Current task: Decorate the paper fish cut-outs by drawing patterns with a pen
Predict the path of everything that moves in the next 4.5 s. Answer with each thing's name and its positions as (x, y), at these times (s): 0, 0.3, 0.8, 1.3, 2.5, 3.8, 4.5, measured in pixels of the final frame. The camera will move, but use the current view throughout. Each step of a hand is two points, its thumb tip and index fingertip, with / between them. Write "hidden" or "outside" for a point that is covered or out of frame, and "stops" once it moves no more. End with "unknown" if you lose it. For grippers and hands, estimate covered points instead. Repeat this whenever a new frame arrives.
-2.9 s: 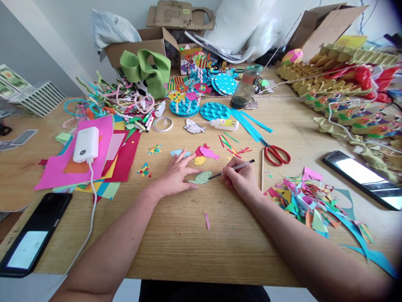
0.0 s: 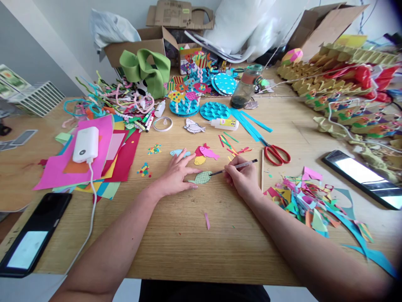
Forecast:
black and clear pen: (234, 168) (234, 168) (234, 168) (234, 168) (246, 164) (219, 165) (232, 168)
light green paper fish with scales: (202, 178) (202, 178) (202, 178) (202, 178) (202, 178) (201, 177) (196, 172)
right hand: (225, 168)/(230, 170) (224, 168)/(229, 170) (224, 168)/(229, 171) (224, 169)/(230, 171) (238, 158)/(238, 159) (215, 175)/(206, 171) (211, 178)/(213, 171)

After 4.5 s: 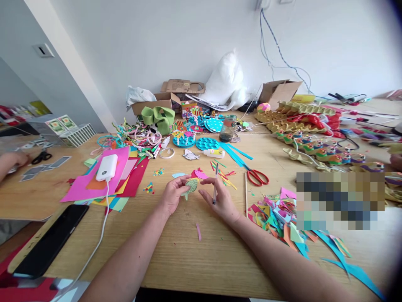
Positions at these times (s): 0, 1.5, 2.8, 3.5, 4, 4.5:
black and clear pen: (215, 183) (217, 183) (221, 182) (220, 183) (220, 183) (224, 182)
light green paper fish with scales: (190, 188) (194, 185) (191, 183) (184, 176) (186, 175) (198, 197)
left hand: (192, 188)/(192, 177) (191, 184)/(188, 178) (185, 182)/(183, 177) (177, 177)/(175, 172) (178, 175)/(178, 169) (188, 189)/(195, 181)
right hand: (201, 191)/(202, 185) (207, 186)/(209, 185) (209, 182)/(212, 181) (210, 183)/(210, 183) (210, 184)/(210, 184) (217, 181)/(215, 179)

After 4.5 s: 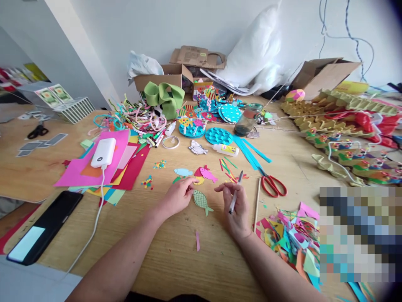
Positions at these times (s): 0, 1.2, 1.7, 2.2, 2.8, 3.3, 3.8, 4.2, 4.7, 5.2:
black and clear pen: (236, 193) (232, 190) (231, 189) (227, 191) (225, 192) stops
left hand: (191, 190)/(200, 182) (226, 246)/(281, 295) unknown
right hand: (227, 190)/(224, 187) (223, 183)/(221, 189) (222, 183)/(220, 190) (215, 191)/(219, 192) (213, 189)/(220, 195) stops

